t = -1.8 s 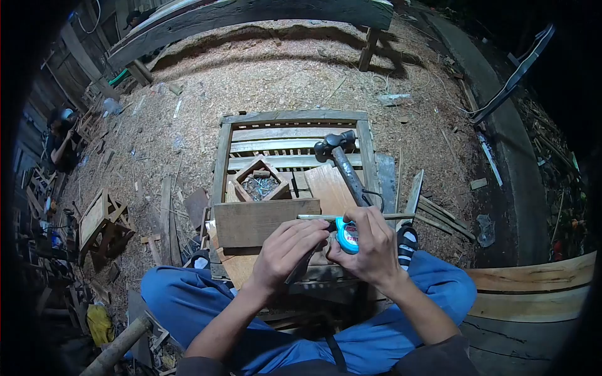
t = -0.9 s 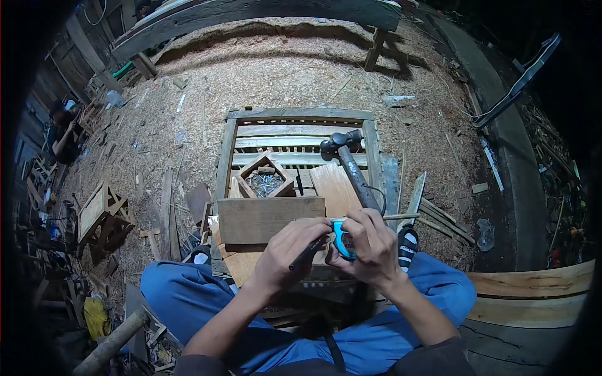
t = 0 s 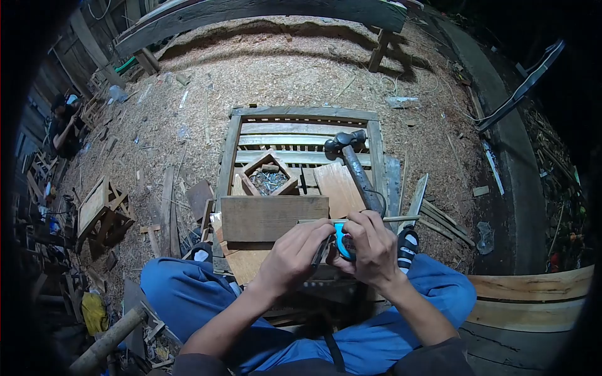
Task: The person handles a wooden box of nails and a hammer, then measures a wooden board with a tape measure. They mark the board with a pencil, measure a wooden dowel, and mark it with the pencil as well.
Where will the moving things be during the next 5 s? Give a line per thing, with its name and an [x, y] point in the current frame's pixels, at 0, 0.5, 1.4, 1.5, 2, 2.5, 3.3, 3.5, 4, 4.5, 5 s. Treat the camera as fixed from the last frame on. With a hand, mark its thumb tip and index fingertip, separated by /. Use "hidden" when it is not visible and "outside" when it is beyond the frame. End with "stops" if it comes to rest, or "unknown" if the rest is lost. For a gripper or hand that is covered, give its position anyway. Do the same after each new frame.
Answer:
blue tape measure: [344, 242] [340, 250] [362, 233] [362, 233] [362, 236] [392, 212] [360, 211] [349, 200] [342, 182] stops
black pencil: [320, 253] [297, 224] [297, 223] [301, 215] [298, 226] [256, 208] [244, 208] [231, 206] [252, 221] [281, 223] [353, 227]
thin wooden dowel: [358, 220] [360, 226] [360, 219] [361, 219] [335, 223] [306, 196] [292, 199] [278, 197] [255, 218] [277, 220] [233, 213]
left hand: [319, 242]/[329, 229] [310, 222]/[315, 208] [298, 219]/[305, 196] [311, 225]/[313, 193] [310, 233]/[316, 207] [284, 204]/[277, 185] [269, 202]/[263, 188] [252, 202]/[248, 187] [258, 225]/[259, 204] [280, 230]/[285, 200] [243, 221]/[227, 172]
right hand: [330, 254]/[343, 223] [326, 257]/[339, 233] [349, 236]/[356, 213] [347, 237]/[356, 214] [348, 240]/[353, 219] [382, 204]/[388, 192] [344, 212]/[362, 192] [334, 206]/[347, 184] [277, 238]/[264, 210] [300, 249]/[280, 245] [348, 238]/[357, 234]

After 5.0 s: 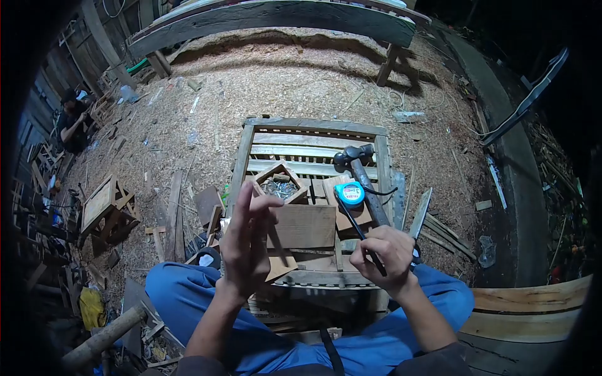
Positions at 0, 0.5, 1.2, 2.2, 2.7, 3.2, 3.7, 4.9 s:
black pencil: [360, 236] [358, 247] [337, 249] [325, 251] stops
thin wooden dowel: [250, 218] [278, 240] [277, 228] [274, 230] stops
left hand: [257, 226]/[248, 179] [314, 224]/[326, 195] [288, 243]/[292, 223] [288, 235]/[285, 227] stops
right hand: [356, 246]/[364, 242] [353, 258]/[358, 243] [323, 237]/[323, 224] [304, 239]/[305, 229] stops

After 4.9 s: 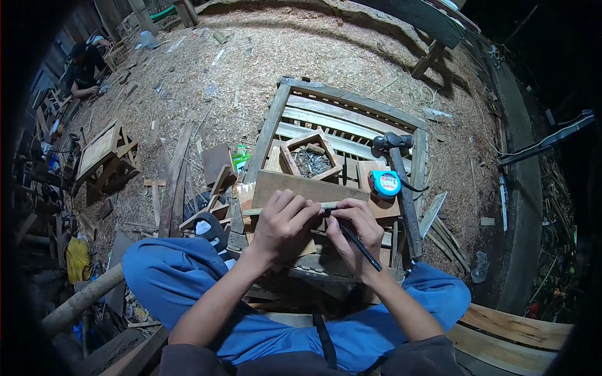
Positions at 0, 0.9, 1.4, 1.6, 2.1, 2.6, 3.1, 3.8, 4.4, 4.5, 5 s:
black pencil: [355, 241] [354, 241] [355, 241] [354, 241] [354, 241] [354, 242] [355, 242] [353, 240] [356, 237] [355, 236] [359, 226]

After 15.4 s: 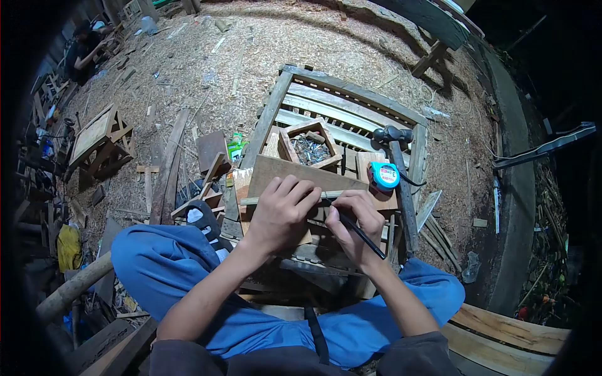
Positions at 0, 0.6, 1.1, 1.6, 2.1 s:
black pencil: [357, 231] [356, 230] [367, 201] [347, 155] hidden
thin wooden dowel: [300, 197] [301, 198] [290, 188] [285, 201] [227, 155]
brown rectangular wooden board: [308, 186] [308, 186] [308, 186] [303, 187] [334, 140]
left hand: [305, 209]/[316, 191] [309, 207]/[317, 193] [302, 199]/[305, 183] [294, 213]/[302, 195] [224, 167]/[221, 151]
right hand: [331, 210]/[336, 204] [332, 210]/[337, 204] [356, 182]/[362, 165] [327, 224]/[323, 161] [346, 187]/[376, 134]

